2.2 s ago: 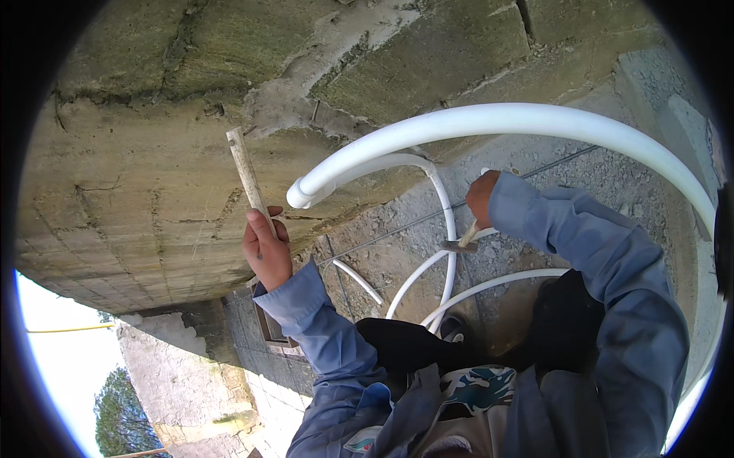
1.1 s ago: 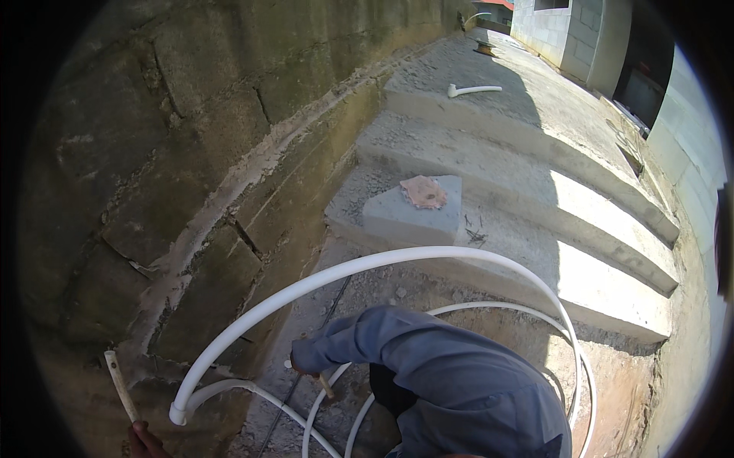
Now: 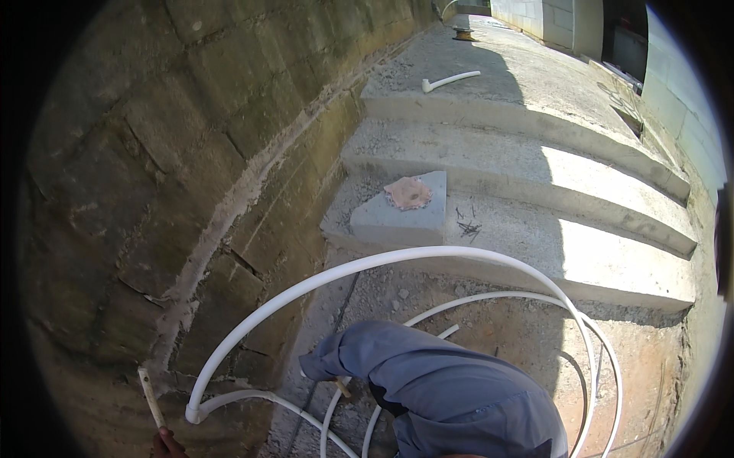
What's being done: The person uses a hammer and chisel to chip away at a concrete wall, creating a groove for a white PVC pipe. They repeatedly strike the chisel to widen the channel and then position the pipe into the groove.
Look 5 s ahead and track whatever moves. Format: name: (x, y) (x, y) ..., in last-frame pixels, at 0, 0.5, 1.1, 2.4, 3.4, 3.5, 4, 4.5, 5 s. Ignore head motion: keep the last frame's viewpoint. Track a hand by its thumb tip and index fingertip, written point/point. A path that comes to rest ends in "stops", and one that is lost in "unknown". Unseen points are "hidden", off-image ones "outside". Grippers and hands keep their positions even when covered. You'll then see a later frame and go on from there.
short dirty white pipe piece: (153, 403) (160, 399) (163, 409) (168, 407) (176, 384) (186, 369) (233, 311) (190, 365) (180, 400)
hammer with pale handle: (342, 386) (342, 385) (352, 372) (330, 423) (210, 244) (237, 258) (308, 226) (185, 325) (182, 384)
left hand: (169, 430)/(163, 431) (171, 423)/(165, 424) (169, 433)/(178, 441) (176, 416)/(181, 424) (197, 395)/(197, 393) (205, 386)/(206, 387) (246, 326)/(239, 335) (217, 374)/(215, 378) (188, 416)/(189, 419)
right hand: (325, 375)/(321, 369) (298, 366)/(302, 363) (331, 366)/(329, 359) (326, 406)/(333, 383) (244, 281)/(254, 266) (260, 279)/(273, 270) (317, 245)/(331, 242) (208, 372)/(220, 375) (204, 411)/(218, 421)

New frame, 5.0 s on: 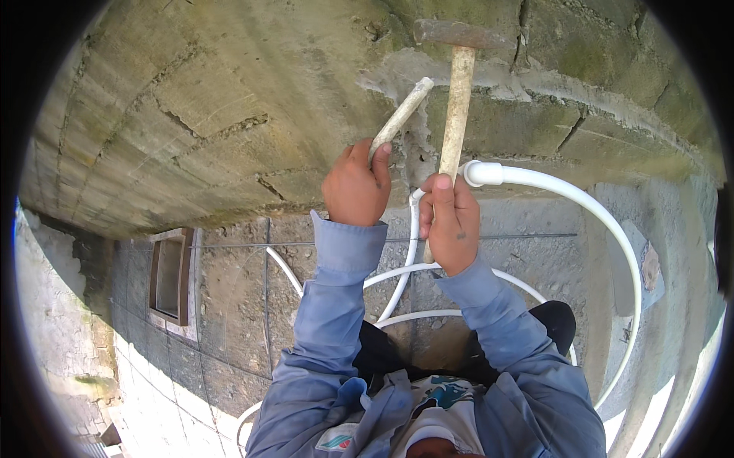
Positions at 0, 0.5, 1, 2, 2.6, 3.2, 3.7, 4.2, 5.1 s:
short dirty white pipe piece: (396, 123) (371, 93) (371, 71) (368, 76) (362, 78) (366, 67) (369, 62) (367, 65) (372, 68)
hammer with pale handle: (454, 126) (425, 134) (442, 132) (413, 133) (406, 146) (492, 187) (420, 131) stops
left hand: (384, 144)/(370, 144) (362, 111)/(336, 130) (352, 81)/(309, 107) (357, 84)/(328, 104) (344, 86)/(312, 108) (346, 73)/(301, 97) (343, 62)/(309, 79) (339, 64)/(304, 78) (346, 75)/(305, 99)
right hand: (443, 175)/(424, 193) (406, 172)/(399, 182) (412, 165)/(399, 171) (404, 164)/(403, 179) (393, 179)/(389, 189) (431, 214)/(412, 206) (401, 165)/(396, 175) (405, 162)/(395, 175) (409, 172)/(398, 188)

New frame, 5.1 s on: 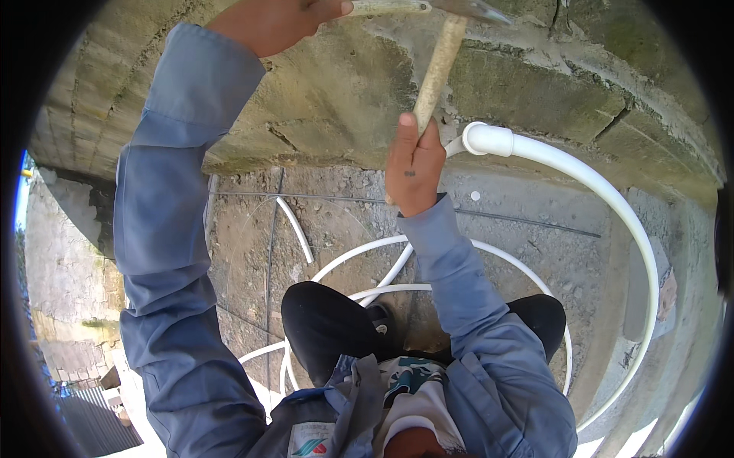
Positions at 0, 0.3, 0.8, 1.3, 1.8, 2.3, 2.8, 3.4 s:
short dirty white pipe piece: (378, 6) (381, 20) (383, 39) (378, 50) (384, 35) (388, 37) (396, 33) (399, 30)
hammer with pale handle: (434, 82) (438, 90) (454, 97) (426, 87) (452, 100) (439, 88) (463, 96) (454, 91)
left hand: (345, 11)/(302, 38) outside/(316, 5) (364, 55)/(323, 70) (365, 59)/(326, 79) (364, 49)/(327, 80) (378, 48)/(342, 81) (382, 47)/(348, 77) (387, 47)/(350, 80)
right hand: (416, 124)/(405, 142) (416, 121)/(405, 145) (433, 129)/(415, 150) (411, 119)/(407, 136) (423, 128)/(411, 144) (423, 116)/(412, 136) (436, 121)/(419, 140) (435, 116)/(418, 136)

